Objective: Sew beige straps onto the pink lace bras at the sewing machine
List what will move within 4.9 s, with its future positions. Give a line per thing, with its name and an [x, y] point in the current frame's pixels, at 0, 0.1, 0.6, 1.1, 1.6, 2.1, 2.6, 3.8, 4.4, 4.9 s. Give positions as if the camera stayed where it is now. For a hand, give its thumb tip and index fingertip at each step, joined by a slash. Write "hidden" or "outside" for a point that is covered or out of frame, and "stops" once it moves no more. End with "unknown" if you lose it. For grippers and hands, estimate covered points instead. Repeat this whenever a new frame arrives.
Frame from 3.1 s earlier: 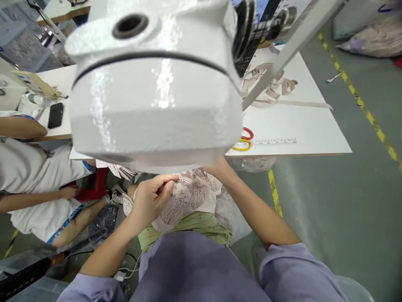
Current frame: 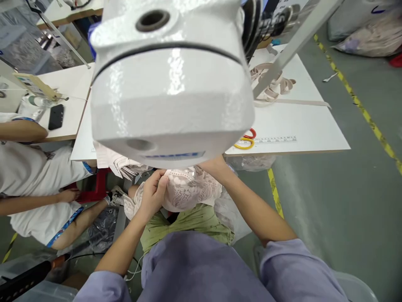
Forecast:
pink lace bra: [187, 190] [187, 190] [187, 192] [191, 195] [201, 212] [182, 201] [178, 218] [181, 224] [176, 238] [181, 242]
beige strap: hidden hidden hidden hidden [216, 182] [235, 192] [178, 210] [180, 207] [183, 215] [171, 226]
left hand: [165, 175]/[170, 177] [165, 175]/[170, 180] [171, 177]/[170, 180] [182, 185]/[182, 185] [187, 217]/[180, 221] [149, 191]/[149, 186] [174, 216]/[178, 203] [176, 211]/[179, 211] [175, 226]/[178, 221] [167, 224]/[173, 225]
right hand: [185, 145]/[185, 145] [186, 145]/[185, 145] [190, 146]/[189, 144] [192, 147]/[194, 150] [226, 166]/[232, 170] [259, 170]/[265, 177] [181, 212]/[187, 212] [181, 210]/[182, 211] [184, 230]/[184, 232] [177, 235]/[179, 242]

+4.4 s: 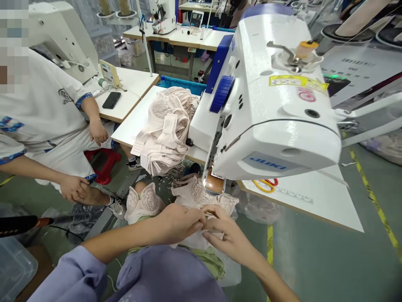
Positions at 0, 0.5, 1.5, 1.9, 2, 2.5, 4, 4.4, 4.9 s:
pink lace bra: [196, 235] [205, 238] [214, 231] [214, 227] [215, 225] [216, 226] [220, 207] [216, 207] [221, 207]
beige strap: [207, 218] [198, 221] [208, 212] [211, 208] [213, 208] [216, 209] [223, 185] hidden hidden
left hand: [199, 224]/[200, 222] [197, 218]/[201, 221] [209, 205]/[203, 210] [207, 206]/[208, 208] [209, 209]/[210, 209] [209, 209]/[210, 211] [199, 189]/[212, 187] [196, 186]/[212, 184] [202, 190]/[214, 184]
right hand: [206, 231]/[204, 233] [201, 232]/[201, 238] [211, 218]/[204, 214] [219, 209]/[214, 211] [219, 208]/[215, 212] [215, 211]/[213, 219] [223, 185]/[226, 196] [222, 189]/[217, 182] [224, 193]/[225, 181]

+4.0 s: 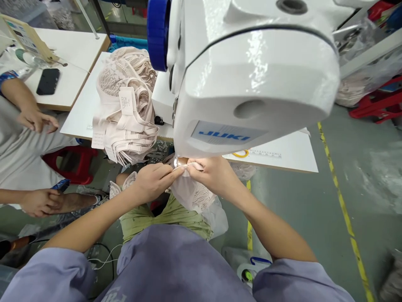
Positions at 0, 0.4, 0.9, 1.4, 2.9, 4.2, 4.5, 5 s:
pink lace bra: [192, 191] [188, 191] [193, 189] [199, 181] [191, 179] [158, 210] [160, 212] [168, 207]
beige strap: [192, 167] hidden hidden hidden hidden [158, 188] [153, 188] [158, 182]
left hand: [169, 176]/[182, 171] [166, 174]/[182, 168] [173, 177]/[184, 167] [176, 176]/[182, 171] [176, 175]/[174, 166] [151, 188]/[157, 193] [148, 188]/[153, 190] [158, 187]/[159, 194]
right hand: [191, 167]/[195, 178] [192, 171]/[186, 165] [196, 174]/[195, 161] [198, 161]/[196, 164] [195, 163]/[194, 152] [155, 195]/[154, 194] [159, 194]/[158, 186] [162, 192]/[157, 193]

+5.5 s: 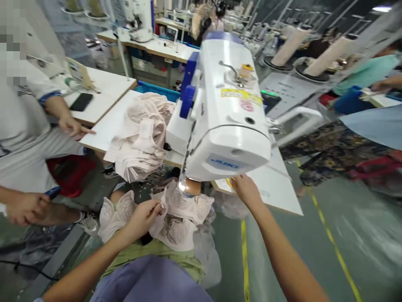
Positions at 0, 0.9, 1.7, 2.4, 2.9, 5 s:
pink lace bra: [176, 225] [161, 227] [162, 225] [168, 221] [177, 224] [204, 202]
red and yellow scissors: [231, 183] [171, 220] [173, 226] [196, 228] hidden hidden
beige strap: [161, 195] [160, 194] [159, 200] [155, 190] hidden hidden
left hand: [162, 203]/[161, 214] [159, 200]/[162, 208] [161, 201]/[160, 210] [154, 195]/[157, 197] [158, 197]/[162, 198] [190, 189]/[190, 186]
right hand: [234, 179]/[230, 173] [173, 226]/[173, 211] [173, 232]/[173, 214] [197, 228]/[196, 217] [222, 180]/[224, 179] unknown

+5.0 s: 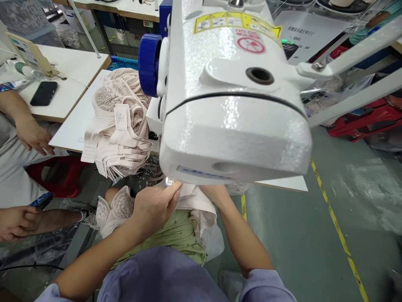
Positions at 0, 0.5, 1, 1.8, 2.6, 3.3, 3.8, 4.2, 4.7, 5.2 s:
pink lace bra: [196, 204] [195, 205] [189, 204] [193, 206] [177, 243] [176, 263] [186, 238] [179, 248] [172, 241] [162, 280]
beige strap: hidden hidden hidden hidden hidden hidden hidden hidden [247, 139] [186, 232]
left hand: [177, 191]/[178, 186] [175, 191]/[176, 187] [165, 189]/[171, 184] [171, 192]/[176, 187] [174, 226]/[172, 219] unknown

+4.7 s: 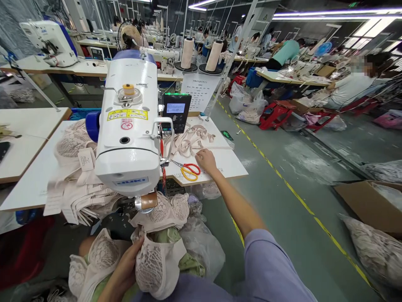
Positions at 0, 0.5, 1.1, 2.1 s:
pink lace bra: [157, 265] [145, 299] outside [146, 269]
beige strap: [196, 153] [166, 247] [166, 238] [156, 234]
left hand: [146, 237]/[151, 237] [159, 273]/[159, 272] [149, 267]/[136, 280] [153, 245]/[148, 250]
right hand: [197, 154]/[195, 155] [174, 260]/[173, 267] [174, 224]/[178, 226] [149, 248]/[145, 249]

